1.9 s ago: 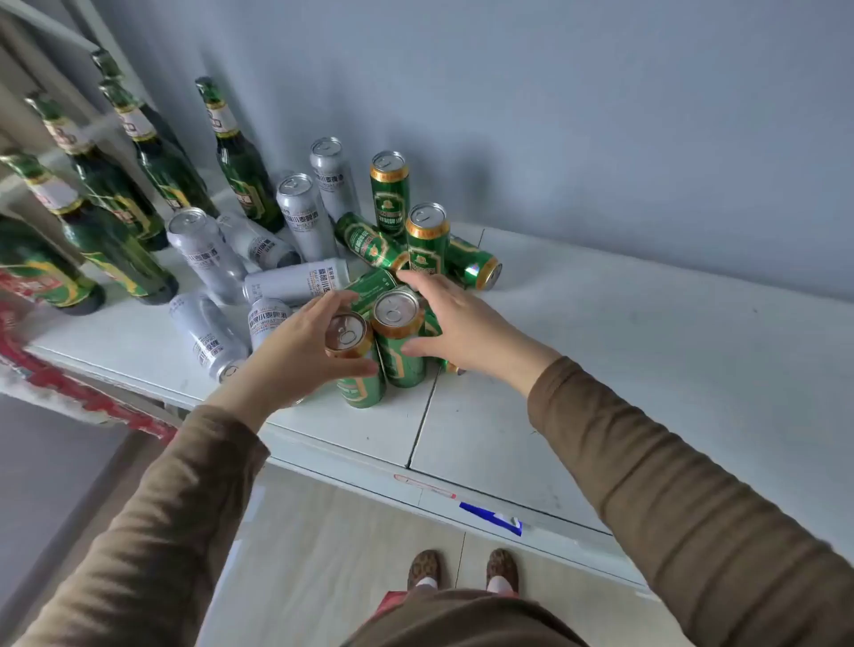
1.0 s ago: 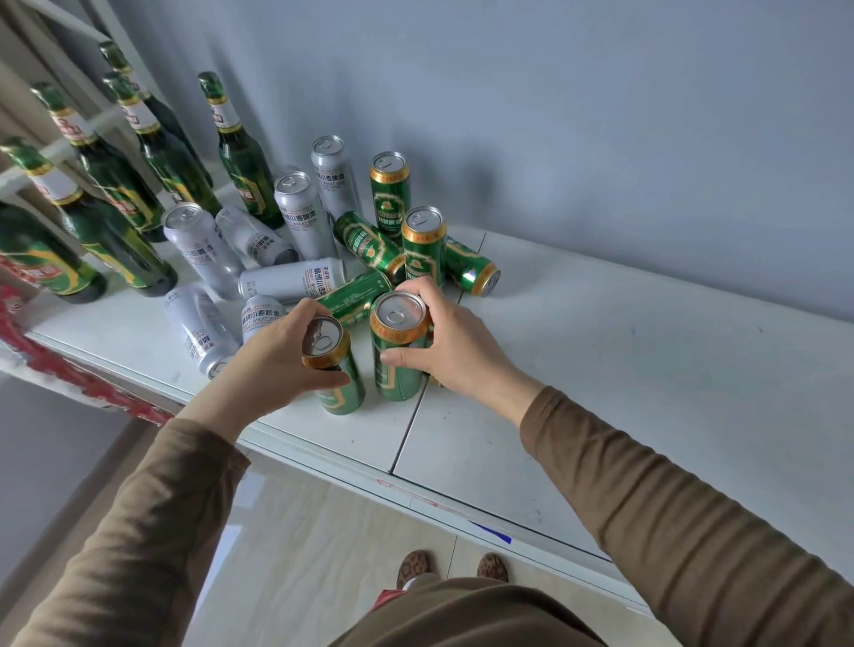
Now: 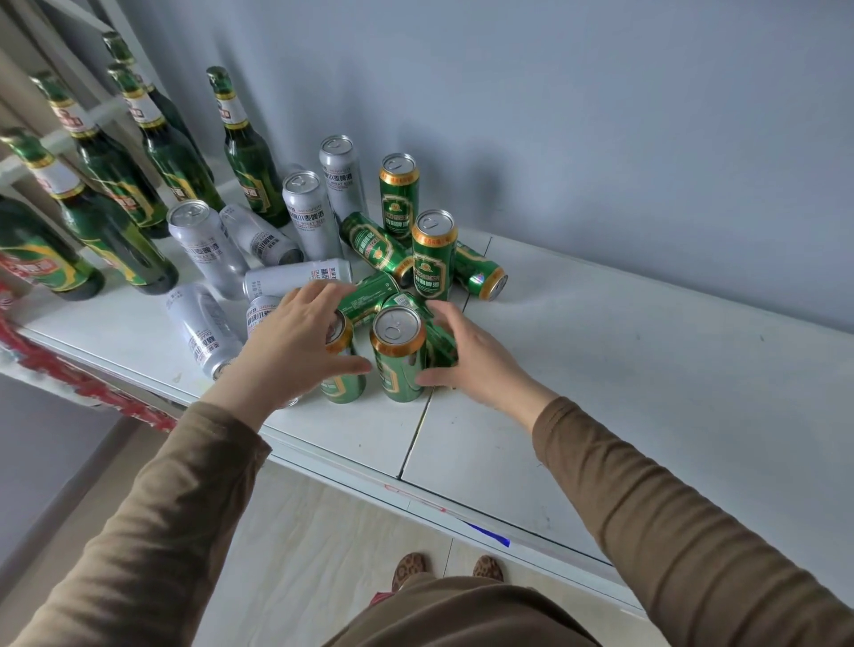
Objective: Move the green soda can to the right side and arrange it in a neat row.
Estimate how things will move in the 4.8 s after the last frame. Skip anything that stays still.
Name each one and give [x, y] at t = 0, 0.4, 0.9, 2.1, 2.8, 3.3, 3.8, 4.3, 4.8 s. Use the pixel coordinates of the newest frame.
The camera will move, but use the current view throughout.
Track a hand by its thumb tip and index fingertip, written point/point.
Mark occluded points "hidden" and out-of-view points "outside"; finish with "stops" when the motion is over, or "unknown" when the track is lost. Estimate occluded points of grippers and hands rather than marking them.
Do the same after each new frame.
green can with gold rim: [342, 360] [342, 360] [342, 360] [342, 360] [342, 360] [342, 360] [342, 360] [342, 360] [326, 352]
green can with gold rim: [399, 354] [400, 352] [460, 324] outside outside stops
green can with gold rim: [435, 336] [435, 341] [535, 334] outside outside stops
green can with gold rim: [366, 297] [366, 297] [366, 297] [366, 297] [366, 297] [366, 297] [366, 297] [366, 297] [353, 314]
left hand: [373, 364]/[353, 282] [411, 369]/[397, 310] [478, 340]/[470, 285] outside outside [707, 304]/[712, 239] [506, 298]/[494, 234] [316, 272]/[311, 226] [323, 357]/[329, 312]
right hand: [415, 378]/[429, 304] [429, 386]/[446, 339] [536, 348]/[557, 307] outside outside [798, 303]/[834, 264] [538, 305]/[563, 256] [319, 359]/[359, 282] [304, 359]/[343, 311]

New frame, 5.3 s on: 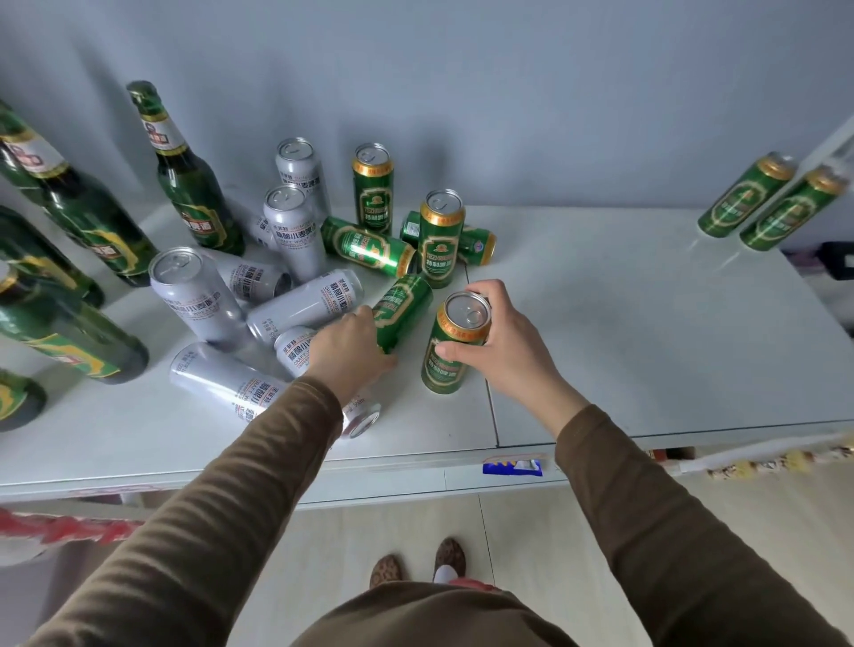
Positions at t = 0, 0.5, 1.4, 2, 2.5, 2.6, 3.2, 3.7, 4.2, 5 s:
green can with gold rim: [454, 343] [493, 325] [787, 323] outside [831, 241] [827, 239] [818, 240] stops
green can with gold rim: [396, 311] [412, 302] [694, 299] [774, 257] [773, 229] [770, 229] [761, 228] stops
left hand: [394, 354]/[366, 326] [421, 314]/[397, 277] [747, 301]/[727, 257] [835, 254]/[816, 212] [833, 226]/[816, 192] [829, 226]/[812, 193] [815, 224]/[792, 178] [724, 230]/[701, 193] [567, 248]/[541, 206] [471, 238]/[436, 182]
right hand: [435, 346]/[467, 294] [475, 325]/[519, 287] [791, 318]/[833, 288] outside [841, 231]/outside [836, 229]/outside outside [757, 217]/[763, 185] [597, 247]/[604, 208] [476, 272]/[479, 228]

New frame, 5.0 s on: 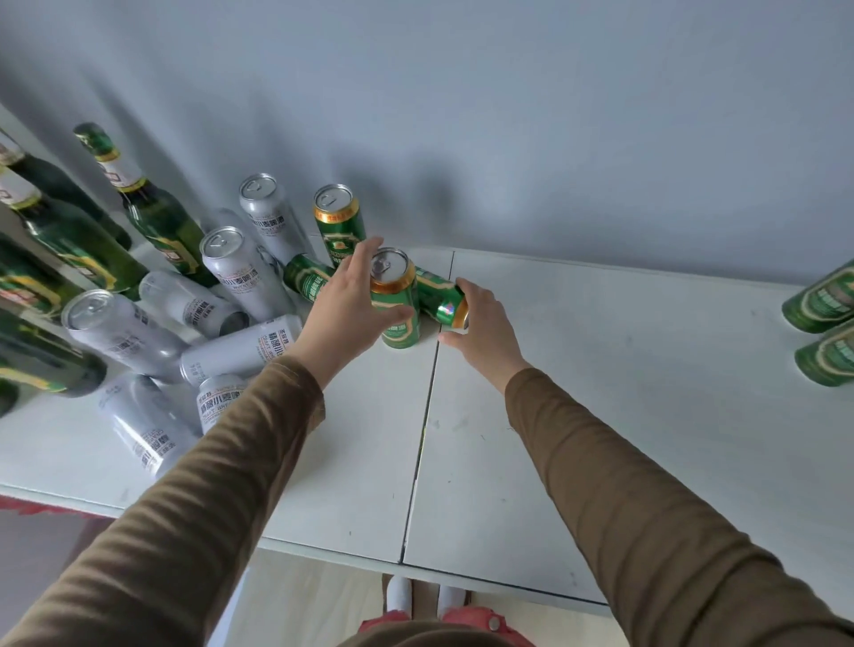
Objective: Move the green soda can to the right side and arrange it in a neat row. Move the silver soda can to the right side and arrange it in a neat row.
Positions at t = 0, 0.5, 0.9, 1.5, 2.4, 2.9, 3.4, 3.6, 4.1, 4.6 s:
green can with gold rim: [395, 297] [404, 297] [476, 292] [756, 364] outside outside stops
green can with gold rim: [439, 299] [455, 287] [556, 301] outside outside outside stops
left hand: [412, 310]/[381, 240] [415, 307]/[394, 253] [488, 309]/[476, 246] [839, 397]/[837, 326] outside outside [647, 390]/[627, 313] [509, 391]/[490, 315] [320, 396]/[297, 331] [208, 391]/[189, 333]
right hand: [443, 337]/[458, 285] [448, 315]/[481, 292] [551, 310]/[594, 281] outside outside outside [737, 380]/[763, 321] [580, 378]/[604, 315] [369, 388]/[380, 331] [230, 425]/[255, 379]

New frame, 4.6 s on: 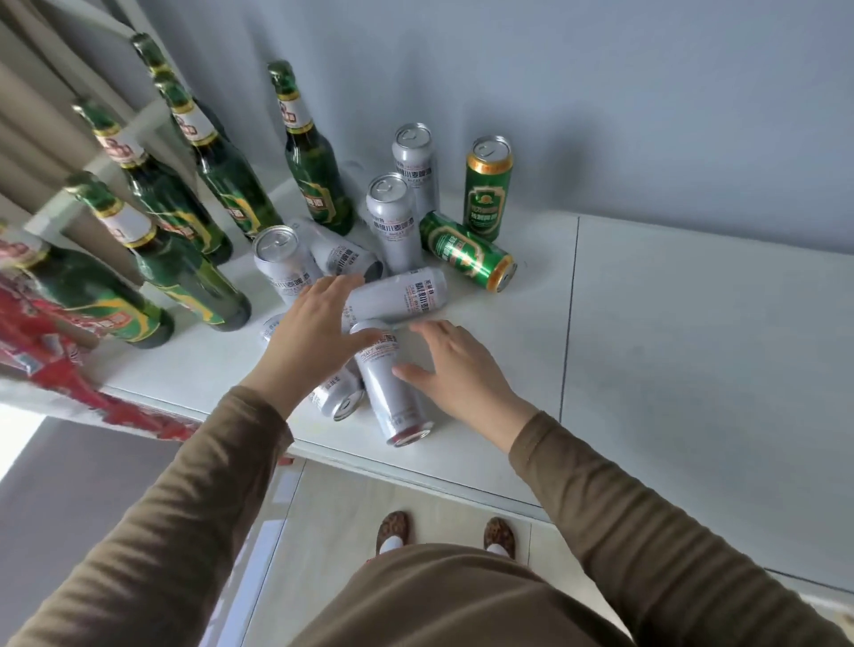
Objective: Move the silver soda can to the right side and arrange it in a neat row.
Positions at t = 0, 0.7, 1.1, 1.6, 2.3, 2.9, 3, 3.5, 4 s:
silver can: [390, 297] [395, 292] [407, 296] [434, 290] [595, 301] [820, 295] [845, 283] outside outside
silver can: [391, 383] [405, 382] [460, 384] [488, 365] [694, 356] outside outside outside outside
left hand: [380, 331]/[360, 274] [388, 317]/[386, 272] [400, 327]/[387, 284] [431, 320]/[417, 278] [614, 327]/[589, 285] outside/[828, 275] outside/[850, 265] outside outside
right hand: [398, 364]/[412, 324] [376, 356]/[411, 355] [436, 354]/[467, 354] [469, 336]/[502, 333] [670, 336]/[724, 312] outside outside outside outside

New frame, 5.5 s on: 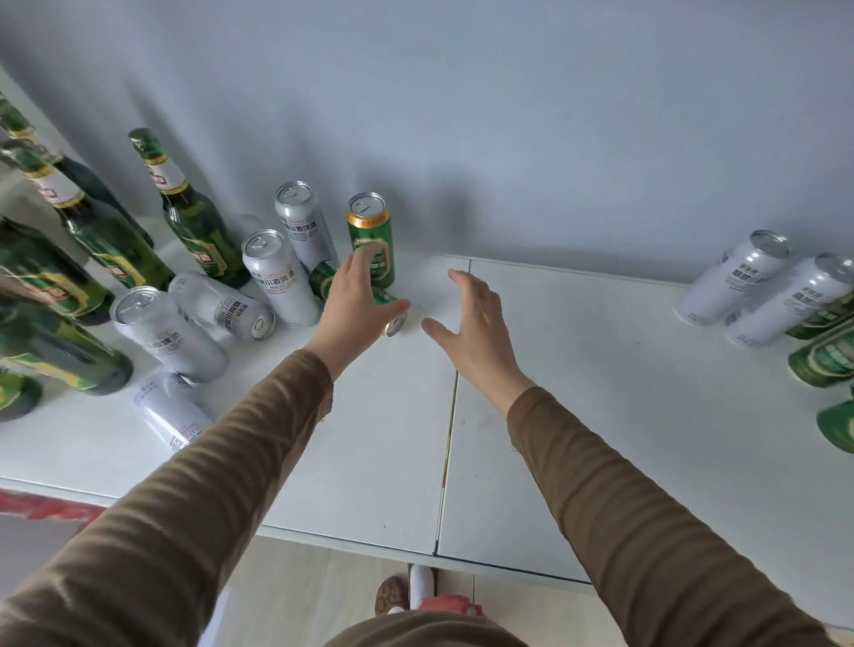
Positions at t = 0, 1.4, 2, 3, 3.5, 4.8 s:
green can with gold rim: [371, 239] [423, 244] [702, 374] outside outside hidden
green can with gold rim: [358, 297] [451, 327] [765, 443] outside outside hidden
left hand: [407, 301]/[381, 248] [441, 256]/[416, 228] [744, 405]/[712, 354] outside outside [308, 504]/[264, 416]
right hand: [427, 321]/[454, 273] [446, 336]/[478, 301] [808, 461]/outside outside outside [356, 501]/[369, 416]

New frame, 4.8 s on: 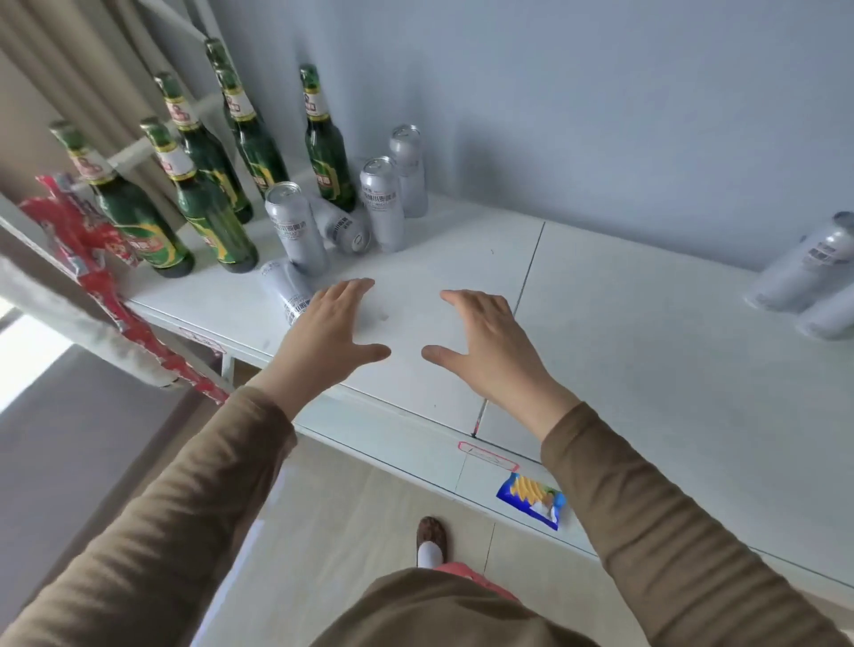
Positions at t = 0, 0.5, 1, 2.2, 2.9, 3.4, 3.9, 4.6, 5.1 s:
silver can: [296, 228] [296, 228] [295, 220] [472, 266] [717, 298] [828, 304] [845, 305] [834, 309] [834, 309]
silver can: [290, 291] [290, 291] [282, 288] [509, 320] [811, 352] outside outside outside outside
left hand: [388, 346]/[368, 276] [279, 275]/[248, 221] [297, 229]/[287, 182] [485, 281]/[484, 232] [745, 314]/[735, 265] outside/[835, 272] outside/[851, 274] [784, 292]/[783, 225] [559, 267]/[546, 206]
right hand: [426, 347]/[446, 291] [304, 323]/[338, 283] [276, 331]/[324, 311] [501, 328]/[551, 291] [782, 357]/[832, 311] outside outside outside [611, 245]/[630, 200]

